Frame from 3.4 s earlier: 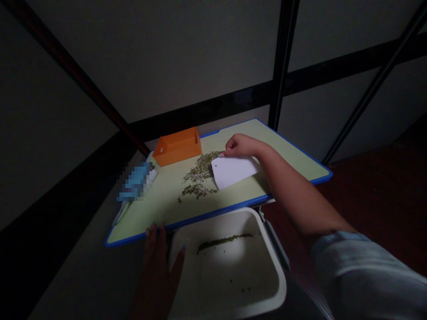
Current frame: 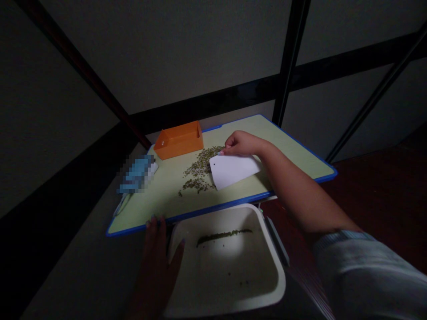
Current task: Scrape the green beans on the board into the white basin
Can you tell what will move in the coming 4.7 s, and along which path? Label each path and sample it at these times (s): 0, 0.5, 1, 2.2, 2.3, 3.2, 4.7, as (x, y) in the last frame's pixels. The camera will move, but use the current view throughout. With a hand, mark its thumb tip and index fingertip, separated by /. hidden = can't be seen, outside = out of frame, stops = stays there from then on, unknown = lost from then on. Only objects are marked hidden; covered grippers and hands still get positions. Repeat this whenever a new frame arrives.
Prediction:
left hand: (179, 243)/(162, 220) (180, 243)/(162, 219) (180, 242)/(162, 220) (180, 242)/(163, 219) (180, 242)/(163, 219) (181, 241)/(163, 219) (174, 236)/(169, 214)
right hand: (220, 154)/(235, 154) (223, 151)/(236, 153) (221, 151)/(234, 153) (219, 154)/(233, 155) (219, 154)/(233, 154) (219, 161)/(233, 159) (231, 157)/(243, 163)

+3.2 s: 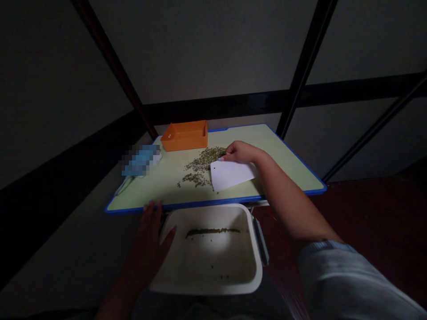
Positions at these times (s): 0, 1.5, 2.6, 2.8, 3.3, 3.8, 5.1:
white plastic scraper: (232, 174) (232, 174) (231, 175) (231, 175) (233, 178) (233, 184) (233, 180)
left hand: (172, 229)/(160, 205) (166, 223)/(165, 202) (165, 222)/(166, 205) (166, 222)/(165, 204) (164, 223)/(166, 203) (164, 223)/(166, 206) (165, 226)/(169, 206)
right hand: (221, 160)/(234, 161) (232, 158)/(242, 166) (227, 159)/(239, 165) (227, 160)/(239, 165) (228, 162)/(240, 167) (227, 167)/(241, 172) (231, 163)/(243, 170)

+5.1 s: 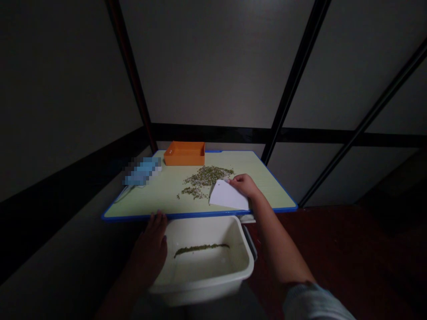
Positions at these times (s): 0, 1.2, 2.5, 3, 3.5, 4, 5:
right hand: (227, 181)/(235, 188) (233, 174)/(238, 183) (226, 178)/(232, 184) (226, 181)/(234, 187) (226, 182)/(233, 188) (225, 180)/(232, 187) (219, 184)/(226, 191)

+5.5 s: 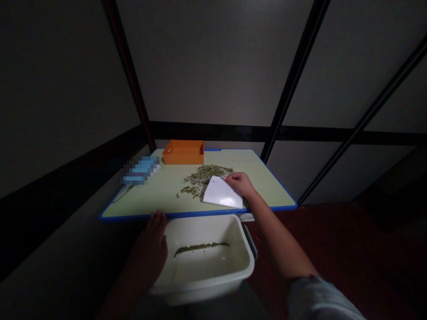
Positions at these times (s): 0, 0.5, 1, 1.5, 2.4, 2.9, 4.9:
white plastic scraper: (222, 193) (228, 187) (226, 188) (225, 191) (227, 189) (218, 202) (170, 209)
right hand: (223, 178)/(228, 185) (232, 173)/(236, 181) (229, 175)/(233, 182) (226, 178)/(231, 185) (230, 175)/(236, 183) (228, 192)/(218, 180) (168, 237)/(162, 214)

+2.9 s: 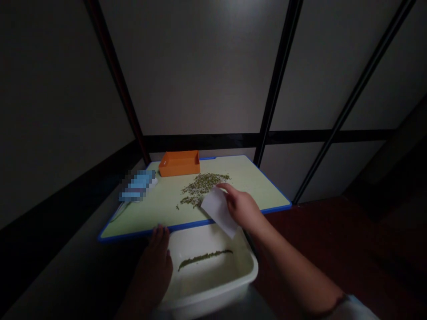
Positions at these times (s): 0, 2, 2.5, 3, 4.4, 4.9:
white plastic scraper: (219, 210) (173, 222) (183, 221) (184, 223) (191, 219) (194, 220)
right hand: (228, 199)/(217, 188) (173, 250)/(165, 227) (174, 249)/(164, 232) (176, 254)/(167, 230) (179, 249)/(175, 229) (181, 253)/(177, 233)

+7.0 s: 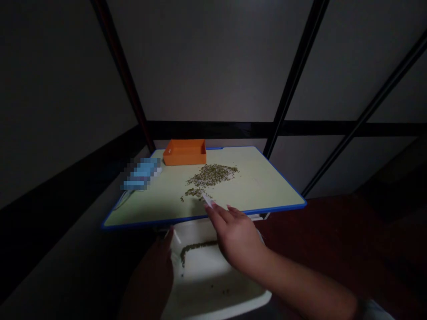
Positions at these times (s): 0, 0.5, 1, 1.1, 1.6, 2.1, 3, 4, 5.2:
white plastic scraper: (209, 202) (224, 210) (229, 205) (228, 202) (235, 201) (226, 198) (237, 187) (235, 187) (229, 193)
white plastic basin: (216, 270) (208, 257) (215, 257) (216, 258) (214, 263) (213, 257) (216, 252) stops
left hand: (164, 251)/(172, 231) (168, 257)/(176, 231) (172, 254)/(177, 231) (173, 251)/(177, 231) (177, 241)/(179, 228) (175, 232)/(171, 220) (184, 239)/(181, 224) unknown
right hand: (224, 224)/(205, 208) (243, 228)/(226, 208) (245, 215)/(231, 199) (244, 216)/(230, 200) (249, 215)/(236, 198) (240, 214)/(227, 196) (241, 170)/(237, 172) (236, 172)/(234, 175) (231, 176)/(229, 178)

